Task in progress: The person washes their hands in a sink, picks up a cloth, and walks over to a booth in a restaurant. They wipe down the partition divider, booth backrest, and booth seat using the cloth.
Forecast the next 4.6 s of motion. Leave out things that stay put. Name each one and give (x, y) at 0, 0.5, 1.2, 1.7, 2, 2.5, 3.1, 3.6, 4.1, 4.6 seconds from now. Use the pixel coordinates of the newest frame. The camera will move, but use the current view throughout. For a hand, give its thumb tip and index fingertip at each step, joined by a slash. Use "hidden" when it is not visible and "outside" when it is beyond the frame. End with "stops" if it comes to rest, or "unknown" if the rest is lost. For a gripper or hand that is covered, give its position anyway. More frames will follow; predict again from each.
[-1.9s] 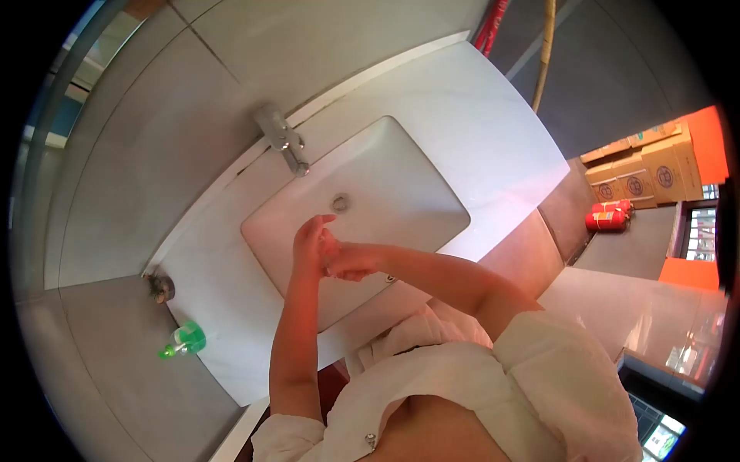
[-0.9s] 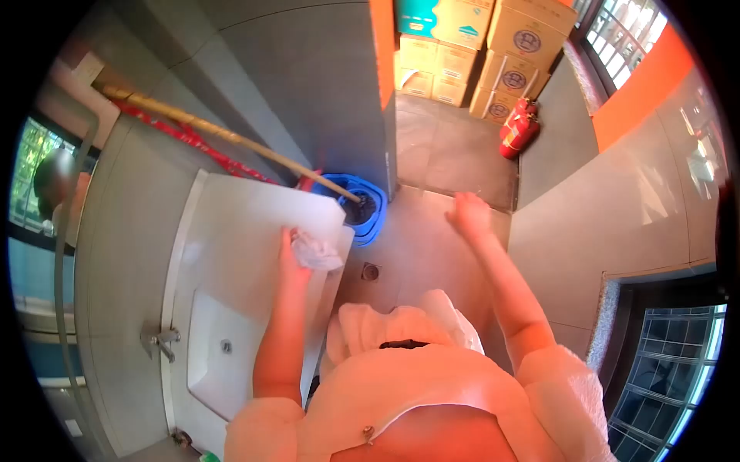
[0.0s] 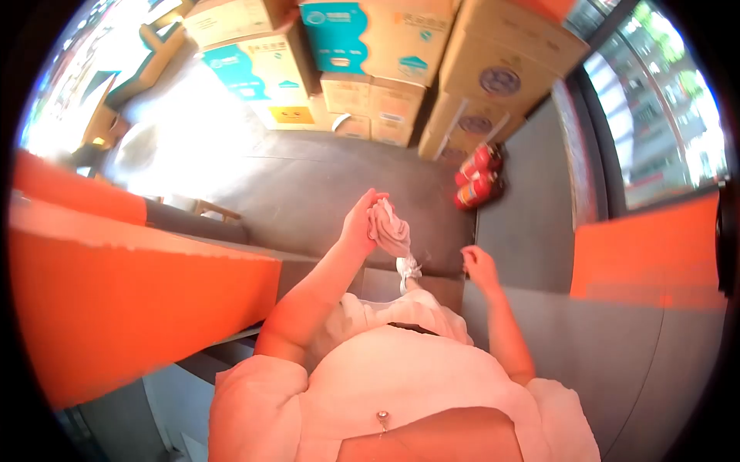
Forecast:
white cloth: (390, 228) (310, 106) (207, 85) (146, 125) (136, 102) (128, 85) (119, 60) (139, 41) (146, 28) (157, 8)
left hand: (370, 191)/(385, 197) (298, 102)/(305, 104) (197, 96)/(200, 96) (138, 131)/(140, 132) (133, 112)/(134, 115) (118, 100)/(119, 101) (123, 54)/(123, 54) (143, 37)/(144, 36) (147, 26)/(148, 25) (159, 7)/(159, 6)
right hand: (466, 254)/(463, 252) (307, 103)/(309, 99) (204, 78)/(203, 79) (140, 121)/(144, 124) (130, 97)/(132, 100) (125, 77)/(127, 78) (128, 52)/(128, 52) (141, 37)/(141, 36) (168, 22)/(170, 21) (200, 14)/(201, 15)

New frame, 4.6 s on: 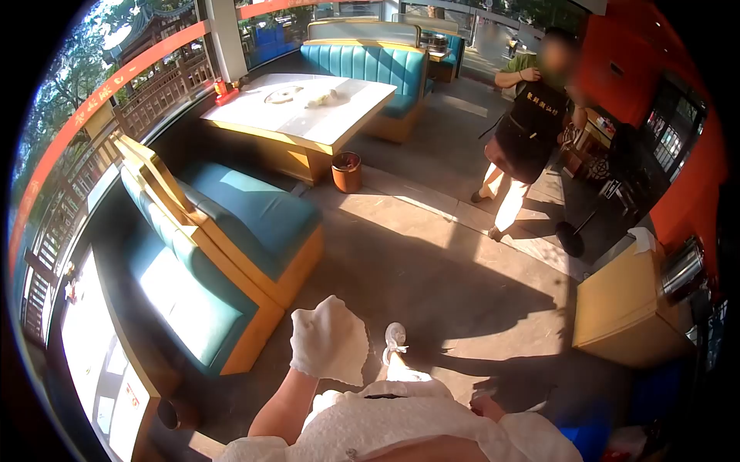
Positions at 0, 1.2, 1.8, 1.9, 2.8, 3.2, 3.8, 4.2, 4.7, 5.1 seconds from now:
white cloth: (330, 340) (416, 93) (423, 72) (427, 70) (417, 50) (411, 52) (411, 32) (409, 45) (401, 44) (409, 32)
left hand: (340, 332)/(341, 329) (417, 99)/(417, 95) (428, 73)/(427, 73) (434, 70)/(433, 71) (420, 45)/(415, 47) (414, 51)/(410, 50) (416, 29)/(412, 29) (417, 43)/(412, 41) (403, 39)/(401, 42) (415, 28)/(413, 28)
right hand: (470, 402)/(470, 402) (401, 70)/(401, 70) (414, 36)/(412, 35) (416, 34)/(415, 34) (435, 39)/(434, 39) (425, 36)/(424, 36) (414, 23)/(410, 25) stops

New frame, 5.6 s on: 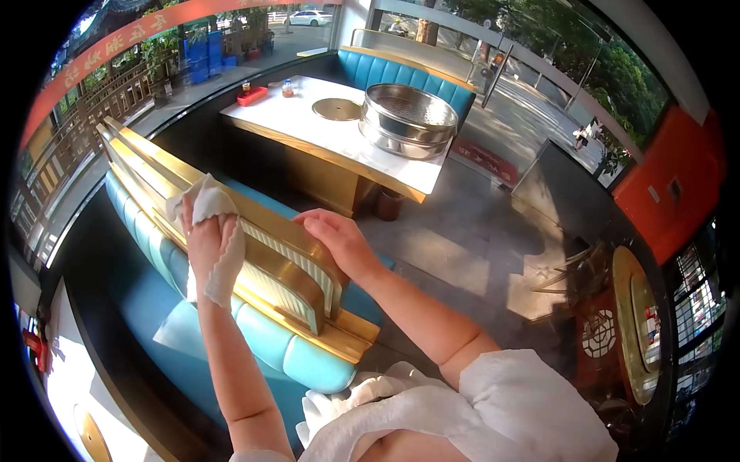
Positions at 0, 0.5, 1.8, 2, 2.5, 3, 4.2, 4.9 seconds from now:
white cloth: (213, 231) (279, 295) (207, 273) (225, 291) (304, 343) (345, 363) (351, 360) (342, 359)
left hand: (232, 218)/(229, 204) (296, 293)/(276, 269) (207, 259)/(203, 254) (216, 270)/(214, 269) (296, 328)/(302, 322) (352, 343)/(345, 345) (369, 333)/(355, 339) (349, 339)/(347, 340)
right hand: (309, 223)/(295, 222) (311, 217)/(295, 218) (328, 210)/(315, 211) (327, 211)/(312, 212) (310, 219)/(286, 216) (310, 231)/(285, 228) (318, 238)/(299, 223) (328, 266)/(307, 251)

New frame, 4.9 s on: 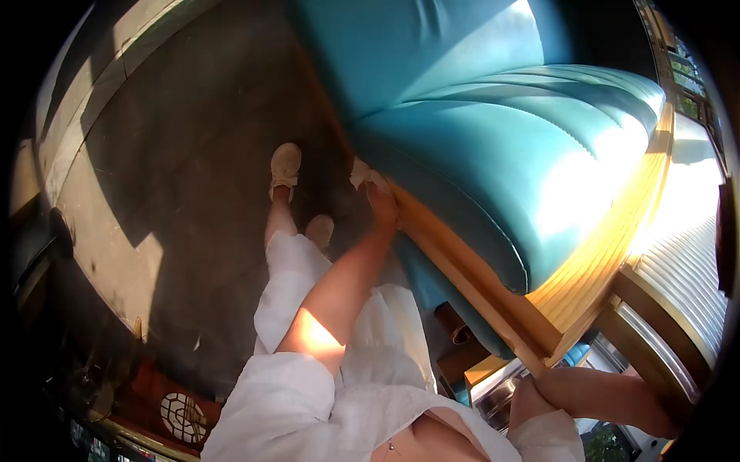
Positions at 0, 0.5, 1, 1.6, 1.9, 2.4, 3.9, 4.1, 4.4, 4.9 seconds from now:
white cloth: (365, 176) (354, 170) (431, 228) (581, 289) (622, 228) (649, 165) (675, 159) (672, 146) hidden hidden
left hand: (388, 204)/(385, 199) (360, 174)/(362, 174) (455, 248)/(453, 231) (620, 297)/(614, 256) (673, 218)/(636, 216) (676, 185)/(667, 185) (683, 186)/(683, 175) (678, 179)/(678, 161) unknown

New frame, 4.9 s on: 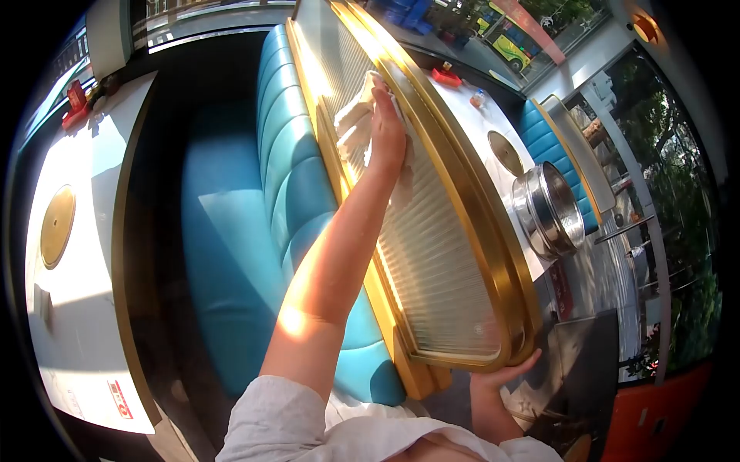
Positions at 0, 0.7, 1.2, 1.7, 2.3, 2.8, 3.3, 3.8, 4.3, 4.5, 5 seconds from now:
white cloth: (364, 127) (365, 210) (351, 99) (322, 164) (400, 126) (337, 83) (322, 170) (374, 326) (402, 387) (404, 401) outside
left hand: (372, 89)/(377, 90) (386, 202)/(385, 184) (358, 67)/(359, 70) (340, 162)/(331, 155) (452, 153)/(431, 105) (347, 68)/(347, 74) (344, 177)/(338, 167) (412, 354)/(397, 328) (418, 407)/(421, 392) (411, 427)/(420, 410) outside
right hand: (537, 350)/(525, 322) (525, 360)/(527, 334) (497, 362)/(529, 351) (507, 361)/(531, 347) (525, 355)/(523, 329) (496, 362)/(526, 344) (525, 359)/(525, 327) (535, 337)/(519, 307) (520, 327)/(503, 301) (517, 356)/(524, 328) outside

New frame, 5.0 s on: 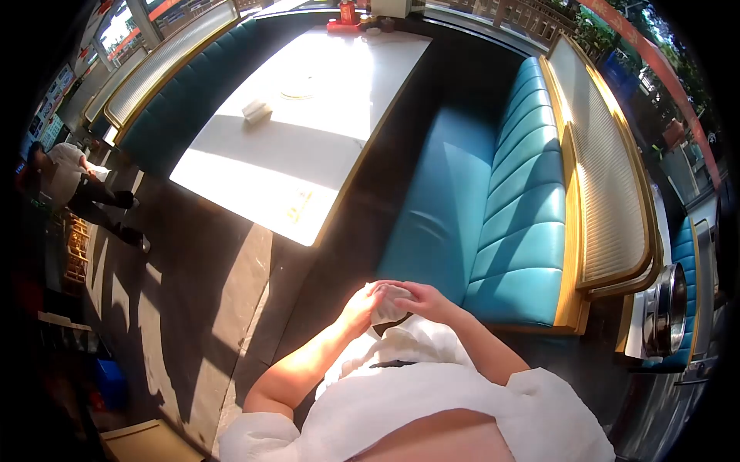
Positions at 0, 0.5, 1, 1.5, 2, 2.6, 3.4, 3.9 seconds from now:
white cloth: (388, 305) (361, 241) (419, 152) (450, 152) (442, 118) (485, 144) (587, 150) (588, 104)
left hand: (388, 287)/(402, 286) (342, 223)/(351, 222) (405, 140)/(401, 141) (464, 161)/(466, 160) (452, 124)/(452, 123) (483, 156)/(493, 157) (558, 69)/(564, 69) (582, 66)/(589, 59)
right hand: (399, 300)/(394, 290) (388, 248)/(387, 244) (421, 161)/(429, 159) (495, 138)/(504, 135) (592, 137)/(601, 142) (487, 151)/(486, 151) (580, 146)/(586, 152) (586, 104)/(595, 106)

